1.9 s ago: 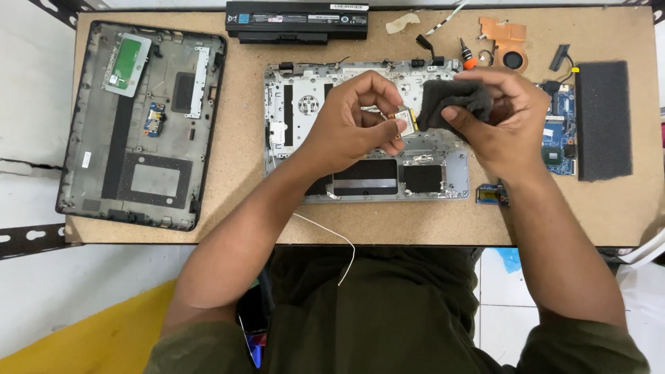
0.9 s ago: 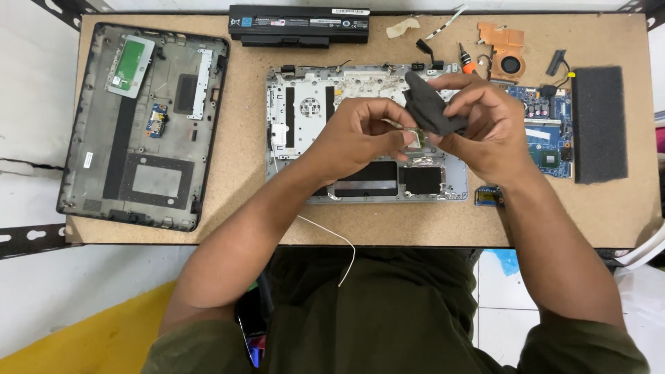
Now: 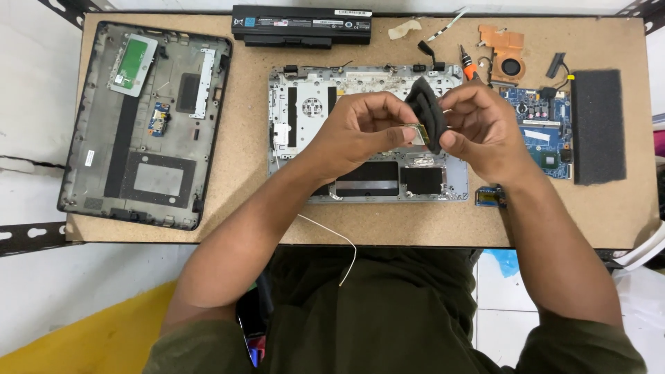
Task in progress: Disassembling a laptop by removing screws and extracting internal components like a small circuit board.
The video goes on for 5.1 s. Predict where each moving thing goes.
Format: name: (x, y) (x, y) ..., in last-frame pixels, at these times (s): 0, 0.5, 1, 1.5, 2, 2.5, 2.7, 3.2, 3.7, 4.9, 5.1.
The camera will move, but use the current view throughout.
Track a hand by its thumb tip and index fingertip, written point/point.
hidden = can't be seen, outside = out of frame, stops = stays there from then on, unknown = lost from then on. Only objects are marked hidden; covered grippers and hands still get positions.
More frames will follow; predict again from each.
small Wi-Fi card with white label: (418, 134) (419, 134) (420, 145) (400, 117) (373, 81) (377, 75) (381, 70) (371, 72) (385, 86) (388, 88) (393, 89)
dark gray cleaning cloth: (428, 112) (434, 103) (444, 108) (448, 120) (452, 135) (438, 129) (433, 128) (414, 87) (411, 96) (413, 99) (409, 101)
left hand: (414, 133)/(416, 123) (414, 132)/(417, 124) (418, 142)/(421, 131) (399, 113)/(399, 106) (375, 84)/(375, 80) (377, 77)/(380, 72) (382, 66)/(385, 63) (376, 64)/(376, 63) (391, 81)/(388, 75) (394, 87)/(391, 76) (397, 90)/(395, 80)
right hand: (439, 135)/(441, 108) (434, 130)/(446, 89) (446, 116)/(449, 99) (470, 122)/(455, 114) (466, 136)/(465, 129) (428, 134)/(436, 103) (423, 136)/(453, 98) (416, 91)/(439, 73) (413, 98)/(433, 79) (413, 96)/(428, 86) (406, 100)/(421, 90)

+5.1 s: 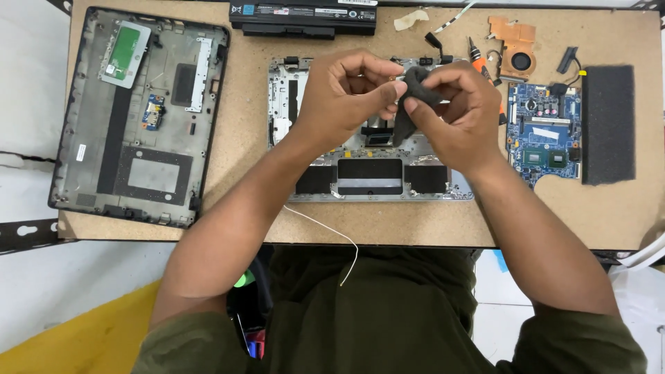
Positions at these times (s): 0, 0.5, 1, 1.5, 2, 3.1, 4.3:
small Wi-Fi card with white label: (399, 85) (398, 93) (397, 92) (401, 92) (392, 72) (388, 82) (386, 107)
dark gray cleaning cloth: (415, 98) (422, 91) (419, 94) (429, 93) (430, 94) (435, 82) (414, 90)
left hand: (404, 87)/(401, 76) (404, 87)/(401, 78) (399, 83)/(402, 77) (398, 80)/(397, 84) (387, 69)/(387, 73) (387, 99)/(385, 58) (377, 125)/(395, 58)
right hand: (412, 97)/(428, 86) (418, 91)/(430, 83) (415, 96)/(428, 85) (427, 93)/(441, 81) (426, 91)/(437, 85) (426, 82)/(435, 73) (411, 98)/(414, 88)

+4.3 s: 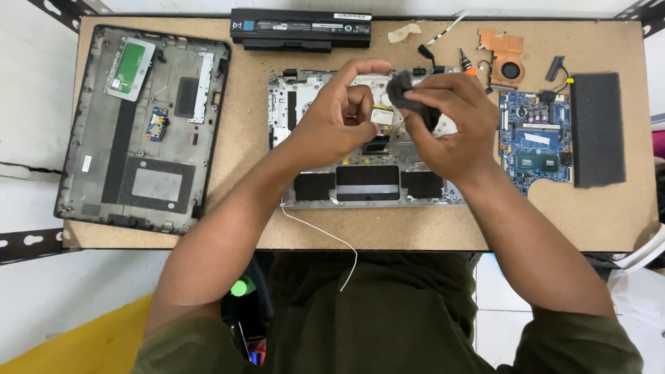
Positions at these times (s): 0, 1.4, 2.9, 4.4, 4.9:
small Wi-Fi card with white label: (382, 114) (388, 121) (384, 114) (384, 120) (389, 128)
left hand: (375, 132)/(390, 67) (392, 122)/(389, 104) (379, 107)/(388, 100) (389, 107)/(388, 110) (394, 123)/(392, 112)
right hand: (406, 105)/(409, 96) (401, 114)/(413, 103) (405, 104)/(418, 98) (406, 110)/(406, 103) (395, 121)/(407, 102)

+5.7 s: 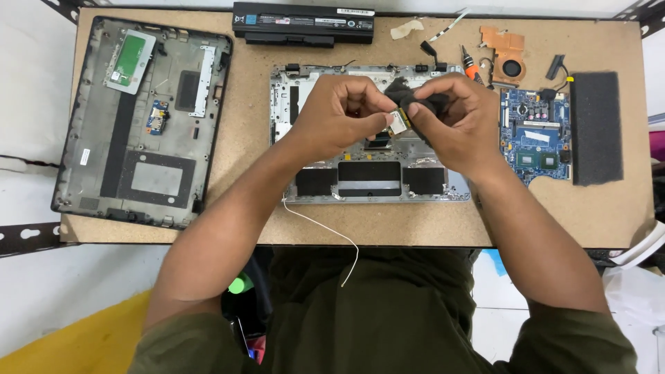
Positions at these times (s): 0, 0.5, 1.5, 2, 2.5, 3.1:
small Wi-Fi card with white label: (398, 123) (391, 121) (404, 113) (399, 111) (403, 105) (403, 106)
dark gray cleaning cloth: (417, 105) (406, 103) (417, 93) (405, 99) (422, 83) (419, 88)
left hand: (387, 119)/(394, 109) (388, 115)/(396, 104) (403, 120)/(392, 128) (403, 117)/(388, 127) stops
right hand: (415, 104)/(421, 96) (400, 114)/(414, 97) (420, 99)/(425, 96) (410, 109)/(412, 96) (430, 91)/(432, 81) (424, 92)/(425, 86)

